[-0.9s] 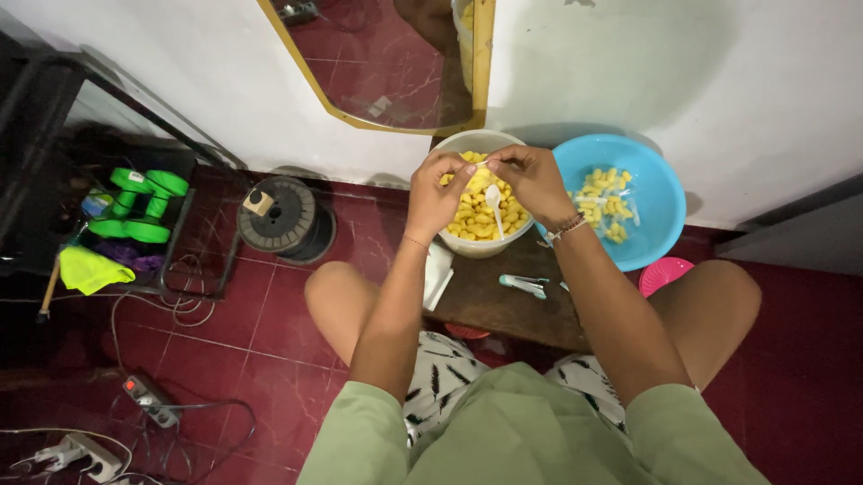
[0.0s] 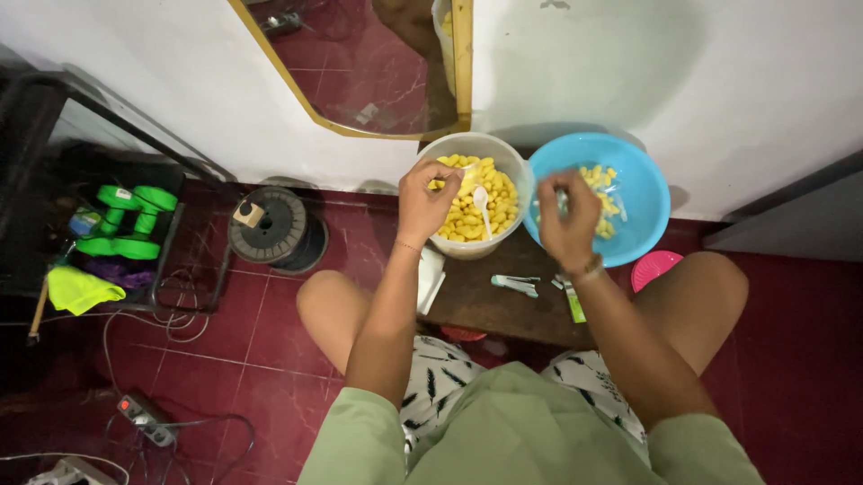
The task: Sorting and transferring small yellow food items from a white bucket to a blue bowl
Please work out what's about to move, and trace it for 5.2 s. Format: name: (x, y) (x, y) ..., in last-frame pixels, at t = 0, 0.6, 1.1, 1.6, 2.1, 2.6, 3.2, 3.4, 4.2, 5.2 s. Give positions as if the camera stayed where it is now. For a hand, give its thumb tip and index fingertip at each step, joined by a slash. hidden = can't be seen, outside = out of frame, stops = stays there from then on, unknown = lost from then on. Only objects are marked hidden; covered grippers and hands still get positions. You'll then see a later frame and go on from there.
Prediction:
light teal stapler: (515, 284) (515, 279) (575, 196) (488, 140) (490, 140) (496, 141) (504, 140) (504, 139) (505, 140) (485, 148)
left hand: (459, 174)/(459, 175) (460, 174)/(460, 175) (460, 177)/(460, 176) (465, 182)/(465, 180) (464, 183)/(467, 180) (467, 184)/(470, 180) (467, 182)/(468, 165) (464, 178)/(462, 168) (467, 179)/(467, 174) (473, 189)/(471, 171)
right hand: (545, 179)/(542, 184) (515, 288)/(512, 277) (570, 183)/(550, 204) (486, 117)/(480, 153) (488, 124)/(476, 157) (488, 127)/(476, 159) (496, 124)/(479, 157) (496, 126)/(480, 158) (496, 124)/(479, 155) (509, 118)/(481, 147)

